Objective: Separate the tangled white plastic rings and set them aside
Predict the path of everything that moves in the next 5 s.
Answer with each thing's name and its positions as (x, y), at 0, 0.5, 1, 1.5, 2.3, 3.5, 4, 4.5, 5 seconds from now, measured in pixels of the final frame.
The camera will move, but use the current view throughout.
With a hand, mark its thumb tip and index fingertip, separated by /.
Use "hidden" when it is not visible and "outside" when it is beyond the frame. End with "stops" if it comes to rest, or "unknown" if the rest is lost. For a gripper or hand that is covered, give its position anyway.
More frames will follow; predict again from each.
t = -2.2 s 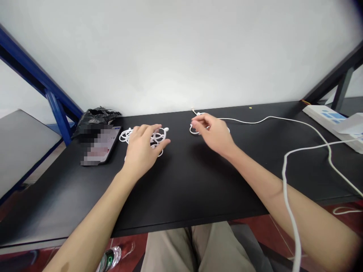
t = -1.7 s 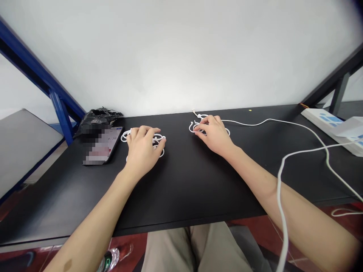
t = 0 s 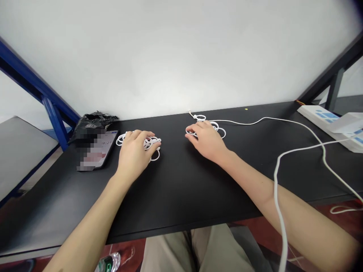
white plastic ring: (191, 132) (191, 131) (174, 142) (173, 146) (167, 146) (167, 149) hidden hidden hidden
white plastic ring: hidden hidden hidden hidden hidden hidden (207, 131) (168, 138) (166, 143)
left hand: (158, 141)/(155, 137) (159, 142)/(157, 138) (174, 152)/(173, 137) (176, 154)/(175, 142) (174, 150)/(172, 138) (173, 153)/(172, 141) (155, 144)/(151, 132) (166, 140)/(167, 137) (173, 148)/(168, 135)
right hand: (187, 135)/(185, 132) (193, 133)/(189, 133) (176, 138)/(172, 134) (175, 137)/(174, 138) (174, 140)/(173, 139) (177, 143)/(171, 145) (203, 134)/(206, 133) (173, 146)/(173, 148) (176, 145)/(173, 130)

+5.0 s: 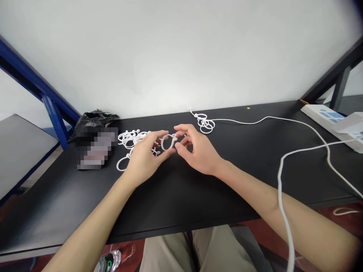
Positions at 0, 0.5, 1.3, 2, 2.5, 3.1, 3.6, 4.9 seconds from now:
white plastic ring: (190, 132) (190, 132) (189, 132) (171, 138) (170, 145) (171, 146) (171, 146) hidden
white plastic ring: (206, 128) (206, 128) (206, 128) (206, 128) (206, 128) (206, 128) (202, 127) (166, 142)
left hand: (174, 148)/(169, 135) (173, 149)/(171, 137) (161, 144)/(156, 130) (176, 148)/(173, 137) (169, 151)/(171, 138) (170, 150)/(167, 138) (166, 146)/(163, 136) (172, 148)/(168, 135)
right hand: (177, 145)/(174, 130) (180, 142)/(172, 143) (190, 136)/(190, 137) (178, 145)/(173, 148) (178, 144)/(170, 142) (180, 142)/(176, 130) (200, 128)/(200, 130) (180, 143)/(169, 138)

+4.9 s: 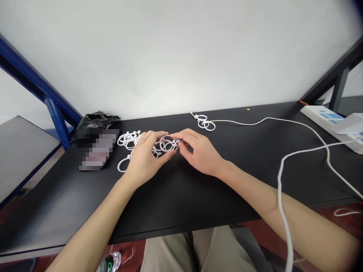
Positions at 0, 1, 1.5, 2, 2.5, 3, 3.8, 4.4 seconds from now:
white plastic ring: (210, 126) (186, 129) (175, 131) (170, 140) (168, 145) (169, 145) hidden hidden
white plastic ring: (201, 117) (201, 117) (201, 117) (201, 117) (201, 117) (201, 117) (179, 134) (169, 143)
right hand: (180, 144)/(169, 139) (196, 134)/(196, 127) (181, 137)/(181, 138) (176, 149)/(174, 148) (178, 144)/(173, 143) (178, 144)/(175, 144) (184, 140)/(181, 141) (177, 145)/(172, 137)

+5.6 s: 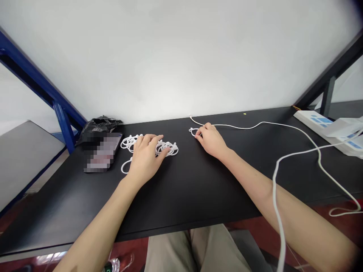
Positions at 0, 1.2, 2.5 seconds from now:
white plastic ring: (195, 132) (169, 145) hidden
left hand: (167, 147)/(163, 137) (173, 151)/(171, 140) (167, 142)/(156, 131)
right hand: (197, 135)/(197, 136) (177, 145)/(174, 145) (178, 147)/(176, 142)

